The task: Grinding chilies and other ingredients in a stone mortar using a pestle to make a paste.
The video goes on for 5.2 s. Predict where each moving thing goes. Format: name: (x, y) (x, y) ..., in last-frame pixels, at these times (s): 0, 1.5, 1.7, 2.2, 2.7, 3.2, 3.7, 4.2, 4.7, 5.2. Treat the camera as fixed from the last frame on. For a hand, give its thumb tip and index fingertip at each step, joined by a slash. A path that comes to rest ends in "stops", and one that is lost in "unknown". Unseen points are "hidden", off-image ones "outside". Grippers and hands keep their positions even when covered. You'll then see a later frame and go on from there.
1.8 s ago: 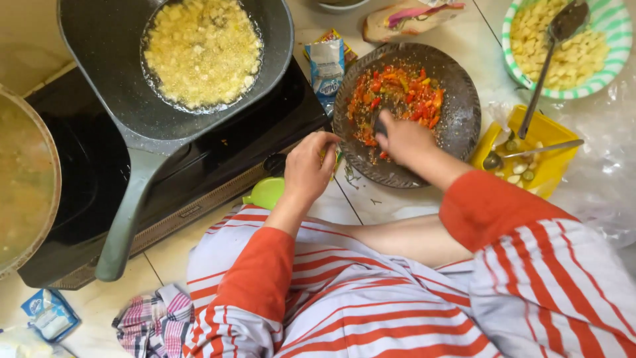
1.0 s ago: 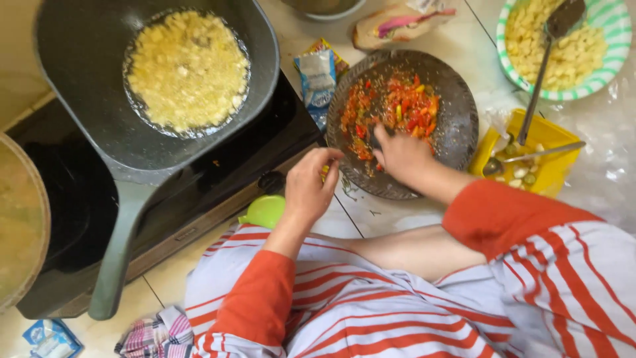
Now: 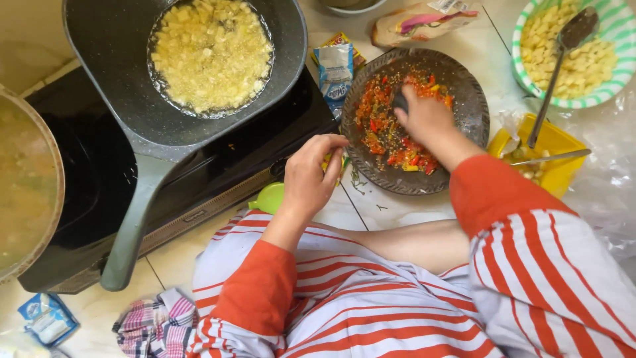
dark stone pestle: (400, 101) (398, 108) (401, 131) (384, 123) (386, 124) (391, 123) (454, 95) (449, 84) (379, 128) (394, 129)
left hand: (338, 151)/(347, 145) (313, 197)/(323, 187) (303, 196)/(314, 186) (319, 191)/(325, 182) (325, 191)/(331, 182) (328, 192)/(335, 184) (327, 190)/(333, 182) (329, 191)/(335, 183) (330, 191)/(336, 183) (335, 192)/(342, 185)
right hand: (399, 113)/(406, 98) (396, 118)/(404, 104) (395, 144)/(394, 123) (376, 141)/(377, 119) (381, 139)/(384, 116) (384, 139)/(391, 121) (451, 88)/(462, 86) (450, 73)/(450, 77) (382, 140)/(387, 124) (386, 143)/(389, 125)

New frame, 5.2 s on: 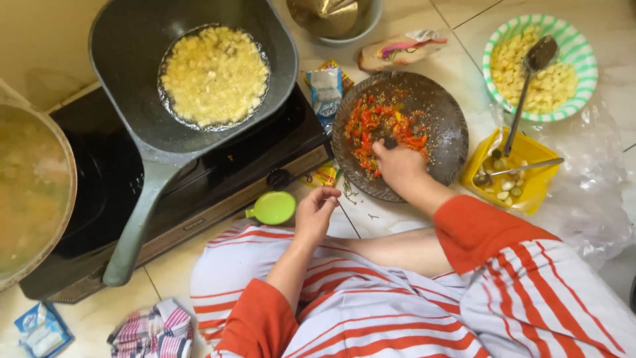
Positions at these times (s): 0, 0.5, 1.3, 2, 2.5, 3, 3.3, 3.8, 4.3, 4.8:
dark stone pestle: (388, 143) (368, 129) (411, 95) (374, 140) (369, 114) (372, 127) (380, 106) (393, 108) (400, 130) (395, 122)
right hand: (380, 156)/(383, 139) (371, 141)/(371, 125) (408, 92)/(414, 88) (375, 148)/(381, 132) (371, 124)/(378, 111) (371, 134)/(377, 119) (374, 118)/(382, 105) (390, 106)/(395, 101) (399, 129)/(402, 121) (391, 133)/(399, 116)

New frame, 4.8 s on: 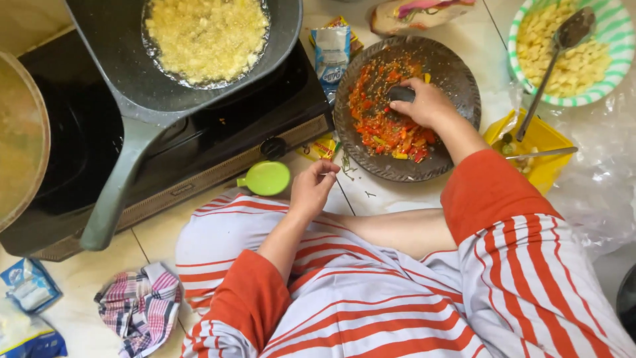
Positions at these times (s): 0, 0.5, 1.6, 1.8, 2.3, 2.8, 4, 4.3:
dark stone pestle: (400, 95) (401, 108) (382, 86) (377, 119) (420, 94) (403, 122) (412, 118) (402, 106)
left hand: (333, 177)/(339, 172) (336, 175)/(341, 170) (336, 179)/(344, 174) (337, 177)/(344, 172) (336, 178)/(343, 174) (332, 178)/(339, 173) (341, 179)/(348, 174) (345, 185)/(353, 178)
right hand: (395, 107)/(405, 89) (395, 110)/(406, 103) (381, 95)/(388, 82) (378, 128)/(385, 111) (423, 84)/(430, 82) (406, 114)/(409, 111) (413, 126)/(411, 107) (395, 116)/(407, 104)

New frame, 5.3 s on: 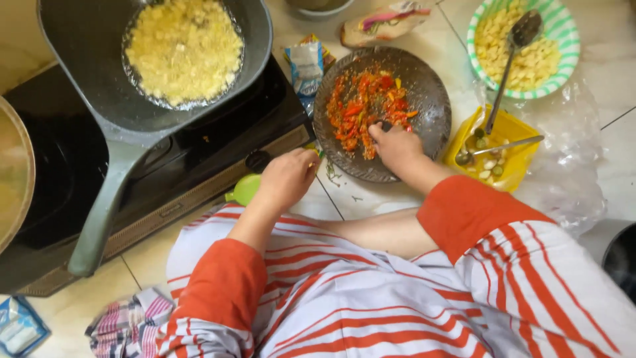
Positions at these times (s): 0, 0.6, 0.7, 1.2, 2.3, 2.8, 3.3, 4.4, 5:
dark stone pestle: (384, 128) (379, 127) (378, 110) (360, 109) (365, 118) (373, 101) (373, 99) (378, 126) (410, 163)
right hand: (379, 144)/(381, 123) (381, 140)/(387, 127) (380, 125)/(386, 110) (364, 123)/(368, 111) (369, 133)/(370, 116) (377, 117)/(380, 102) (376, 113)/(382, 98) (384, 139)/(388, 123) (401, 150)/(408, 134)

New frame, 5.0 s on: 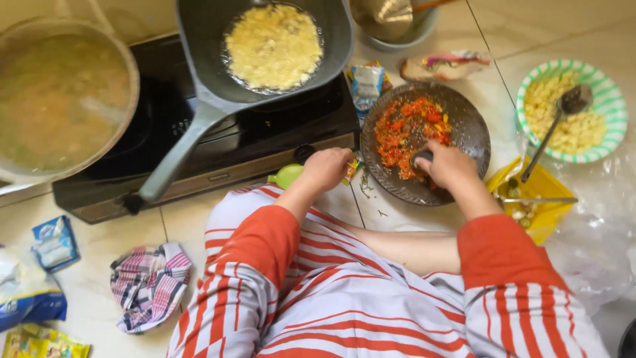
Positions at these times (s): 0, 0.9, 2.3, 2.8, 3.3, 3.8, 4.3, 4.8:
dark stone pestle: (422, 158) (422, 172) (421, 192) (421, 192) (421, 192) (416, 146) (407, 105) (410, 61)
left hand: (345, 166)/(348, 163) (333, 185)/(334, 177) unknown
right hand: (417, 161)/(426, 151) (412, 164)/(424, 149) (473, 144)/(466, 144) (470, 147)/(464, 147) (456, 163)/(482, 153) (414, 161)/(424, 142) (404, 127)/(409, 117) (414, 88)/(417, 81)

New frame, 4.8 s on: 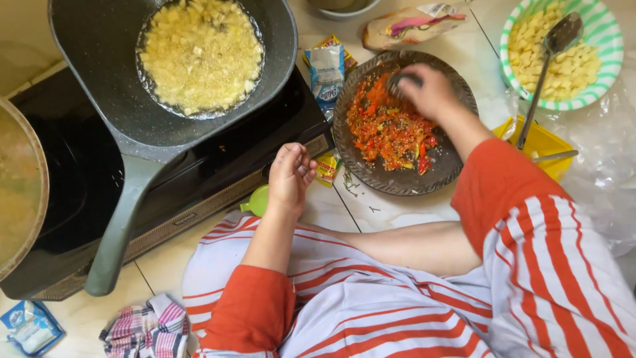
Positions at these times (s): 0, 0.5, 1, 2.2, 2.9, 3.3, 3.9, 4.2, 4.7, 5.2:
dark stone pestle: (400, 83) (397, 124) (411, 96) (397, 109) (399, 120) (405, 93) (360, 114) (387, 120) (390, 122) (391, 111)
left hand: (294, 147)/(301, 150) (295, 147)/(300, 150) (296, 149)/(299, 151) (300, 153)/(303, 156) (301, 151)/(304, 154) (301, 152)/(304, 154) (300, 150)/(303, 153) (303, 154)/(305, 156) stops
right hand: (403, 86)/(405, 75) (388, 133)/(392, 118) (406, 106)/(414, 93) (394, 123)/(399, 105) (396, 129)/(401, 115) (398, 107)/(408, 92) (364, 118)/(367, 106) (387, 128)/(391, 110) (391, 129)/(397, 116) (387, 121)/(395, 107)

